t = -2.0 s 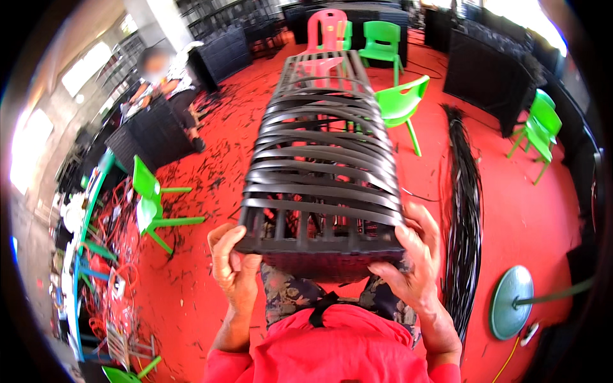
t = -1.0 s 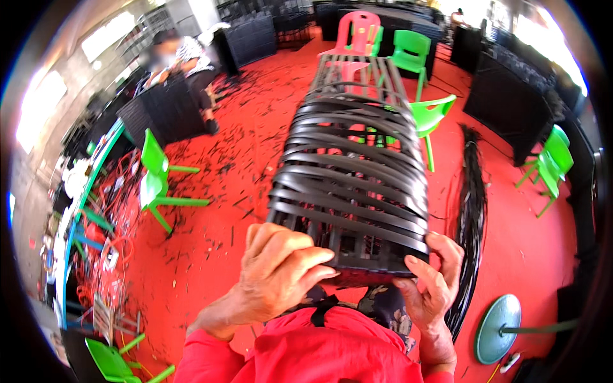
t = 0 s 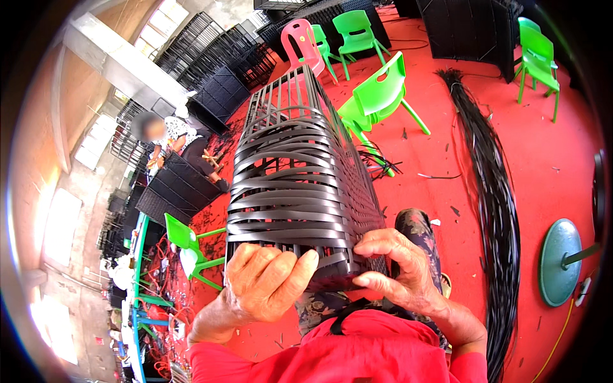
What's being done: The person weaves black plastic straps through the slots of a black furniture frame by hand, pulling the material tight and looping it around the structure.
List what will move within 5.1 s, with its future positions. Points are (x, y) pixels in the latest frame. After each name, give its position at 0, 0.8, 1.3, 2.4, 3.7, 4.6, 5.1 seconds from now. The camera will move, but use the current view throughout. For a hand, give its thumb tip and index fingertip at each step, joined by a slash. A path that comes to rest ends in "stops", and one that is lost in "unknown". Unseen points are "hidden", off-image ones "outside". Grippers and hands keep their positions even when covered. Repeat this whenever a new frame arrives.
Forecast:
black partly woven furniture frame: (299, 182) (334, 184) (339, 186) (337, 193) (319, 205) (331, 196) (329, 199)
black plastic weaving strap: (333, 259) (314, 265) (305, 269) (296, 270) (312, 255) (300, 260) (285, 268)
left hand: (299, 265)/(311, 251) (300, 268)/(295, 257) (286, 265)/(288, 261) (279, 276)/(269, 260) (296, 259)/(294, 247) (287, 266)/(279, 254) (271, 270)/(266, 256)
right hand: (356, 282)/(359, 248) (370, 262)/(367, 253) (358, 272)/(353, 260) (384, 301)/(335, 279) (346, 334)/(333, 281) (364, 265)/(369, 272) (350, 282)/(360, 285)

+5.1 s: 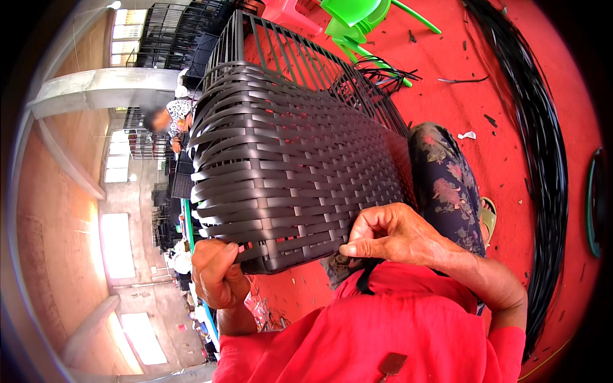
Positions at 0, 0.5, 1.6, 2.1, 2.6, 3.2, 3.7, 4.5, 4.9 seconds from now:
black partly woven furniture frame: (292, 153) (281, 171) (273, 172) (299, 157) (306, 147) (303, 143) (289, 150) (289, 160) (290, 160)
black plastic weaving strap: (255, 252) (262, 234) (265, 209) (241, 229) (236, 234) (248, 237) (261, 235) (258, 216) (267, 220)
left hand: (236, 261)/(230, 244) (243, 234)/(236, 224) (248, 229)/(242, 224) (222, 238)/(216, 227) (217, 246)/(213, 228) (231, 252)/(223, 230) (234, 247)/(233, 231) (322, 288)/(319, 283) (342, 263)/(352, 226)
right hand: (346, 248)/(361, 249) (350, 231)/(365, 229) (341, 228)/(356, 220) (367, 201)/(374, 202) (342, 230)/(355, 228) (352, 223)/(367, 223) (363, 227)/(363, 225) (380, 253)/(361, 225) (370, 275)/(364, 217)

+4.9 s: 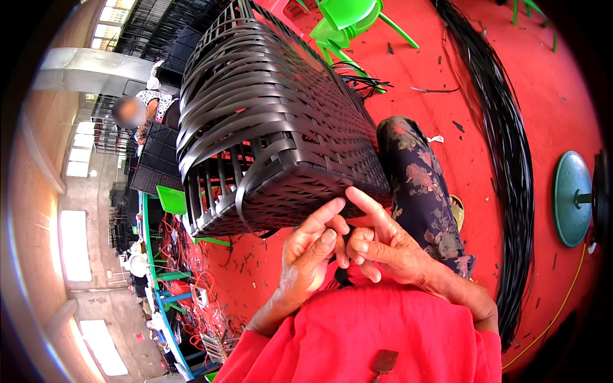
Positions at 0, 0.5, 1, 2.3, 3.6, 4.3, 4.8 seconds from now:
black partly woven furniture frame: (278, 124) (278, 118) (288, 107) (252, 142) (248, 130) (252, 123) (261, 126)
left hand: (327, 233)/(335, 197) (331, 250)/(333, 190) (334, 223)/(328, 225) (248, 228)/(229, 219) (269, 224)/(253, 210) (277, 220)/(263, 209) (277, 217)/(260, 209)
right hand: (359, 242)/(345, 190) (356, 245)/(343, 189) (373, 183)/(371, 176) (278, 231)/(269, 182) (297, 202)/(273, 194) (294, 191)/(280, 182) (318, 205)/(313, 184)

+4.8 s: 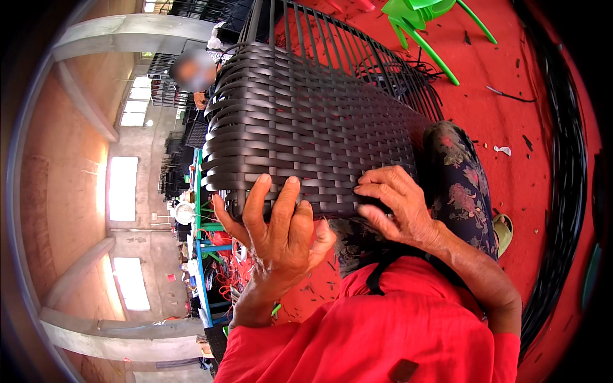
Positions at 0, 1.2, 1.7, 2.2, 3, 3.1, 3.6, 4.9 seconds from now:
black partly woven furniture frame: (316, 115) (319, 117) (324, 114) (326, 107) (336, 110) (336, 110) (337, 106) (303, 87)
black plastic weaving strap: hidden hidden hidden (281, 239) (292, 243) (294, 244) (298, 239) (271, 156)
left hand: (319, 216)/(302, 206) (314, 210)/(307, 200) (295, 219)/(304, 207) (335, 219)/(340, 206) (332, 193)/(344, 199) (335, 196)/(347, 202) (347, 191)/(353, 193) (310, 174)/(272, 151)
right hand: (365, 207)/(364, 186) (355, 213)/(357, 185) (349, 217)/(354, 183) (351, 216)/(357, 179) (351, 213)/(359, 177) (352, 212)/(359, 177) (355, 203)/(361, 167) (386, 196)/(412, 146)

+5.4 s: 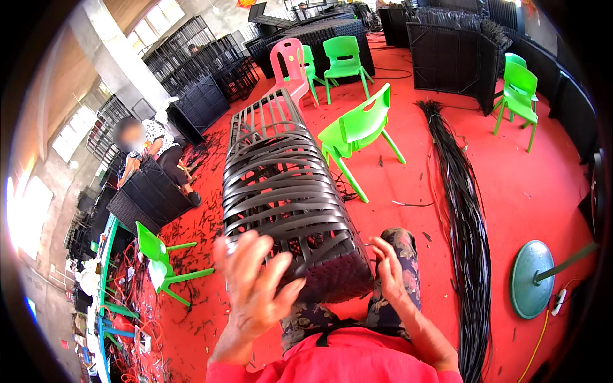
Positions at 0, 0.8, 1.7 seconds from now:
black partly woven furniture frame: (287, 196) (317, 199) (310, 213)
black plastic weaving strap: (326, 249) (326, 249) (207, 263)
left hand: (294, 276)/(270, 255) (240, 245)/(245, 211) (93, 237)/(88, 220)
right hand: (379, 256)/(374, 235) (385, 255)/(378, 236) (378, 224)/(367, 207)

